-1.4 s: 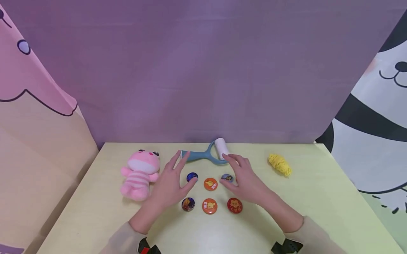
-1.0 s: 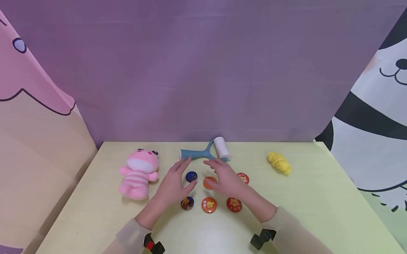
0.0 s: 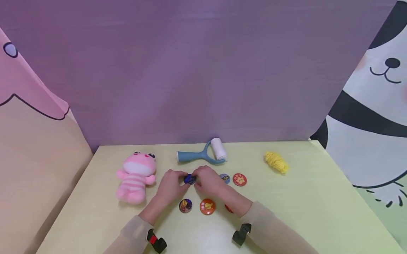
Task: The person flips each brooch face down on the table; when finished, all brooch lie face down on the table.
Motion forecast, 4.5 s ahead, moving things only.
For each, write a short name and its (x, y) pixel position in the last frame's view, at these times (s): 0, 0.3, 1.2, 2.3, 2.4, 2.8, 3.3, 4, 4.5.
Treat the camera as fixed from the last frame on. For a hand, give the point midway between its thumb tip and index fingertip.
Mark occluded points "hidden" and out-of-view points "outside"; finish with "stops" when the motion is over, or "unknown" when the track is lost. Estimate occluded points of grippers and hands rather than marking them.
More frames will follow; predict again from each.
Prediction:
dark blue round brooch: (189, 179) (189, 178) (191, 164) (190, 169) (190, 170) (190, 174) (189, 178) (188, 181) (188, 183)
left hand: (198, 177) (198, 176) (196, 161) (198, 168) (198, 169) (197, 173) (195, 177) (195, 181) (196, 180)
right hand: (202, 177) (201, 176) (204, 165) (202, 166) (202, 167) (201, 173) (199, 176) (199, 179) (205, 174)

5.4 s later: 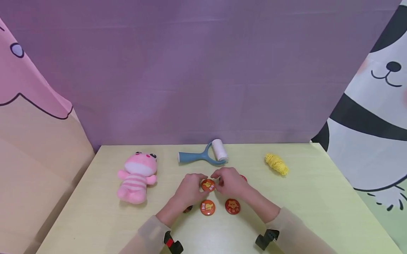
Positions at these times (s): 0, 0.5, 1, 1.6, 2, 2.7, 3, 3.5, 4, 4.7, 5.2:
orange round brooch: (208, 185) (208, 186) (208, 185) (208, 172) (210, 165) (211, 163) (211, 164) (211, 168) (211, 174) (209, 180) (209, 183)
left hand: (216, 182) (215, 184) (217, 183) (215, 170) (214, 163) (213, 162) (215, 164) (216, 167) (217, 173) (216, 178) (216, 182)
right hand: (221, 181) (219, 184) (218, 184) (221, 173) (222, 166) (225, 162) (224, 160) (221, 167) (221, 173) (218, 177) (219, 181)

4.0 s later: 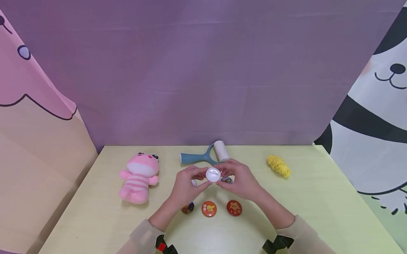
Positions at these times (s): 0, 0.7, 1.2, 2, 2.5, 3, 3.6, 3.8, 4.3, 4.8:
orange round brooch: (213, 175) (211, 181) (211, 184) (210, 187) (210, 188) (210, 188) hidden hidden hidden hidden
left hand: (218, 174) (218, 179) (217, 183) (216, 188) (216, 189) (215, 189) (229, 177) (230, 177) (232, 180) (231, 182)
right hand: (223, 174) (220, 179) (220, 183) (219, 186) (218, 187) (221, 186) (236, 176) (236, 178) (236, 181) (233, 182)

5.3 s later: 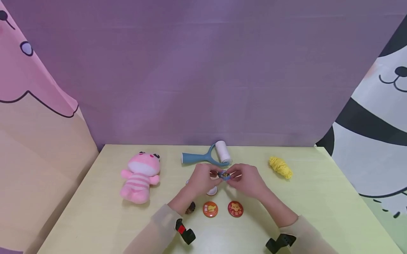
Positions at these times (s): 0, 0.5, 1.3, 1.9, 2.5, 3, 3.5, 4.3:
light blue round brooch: (225, 176) (228, 165) (229, 162) (229, 163) (228, 166) (227, 171) (226, 176) (226, 180)
left hand: (231, 174) (232, 164) (232, 160) (233, 163) (232, 166) (232, 171) (232, 175) (232, 179)
right hand: (234, 176) (237, 167) (239, 165) (240, 162) (237, 164) (236, 171) (235, 175) (235, 179)

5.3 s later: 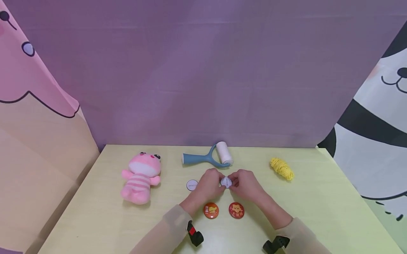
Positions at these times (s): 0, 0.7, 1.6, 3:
red round brooch with a yellow star: (245, 185) (245, 185) (245, 185) (250, 167)
left hand: (232, 181) (244, 176) (249, 183) (253, 163)
right hand: (236, 181) (254, 173) (255, 183) (261, 169)

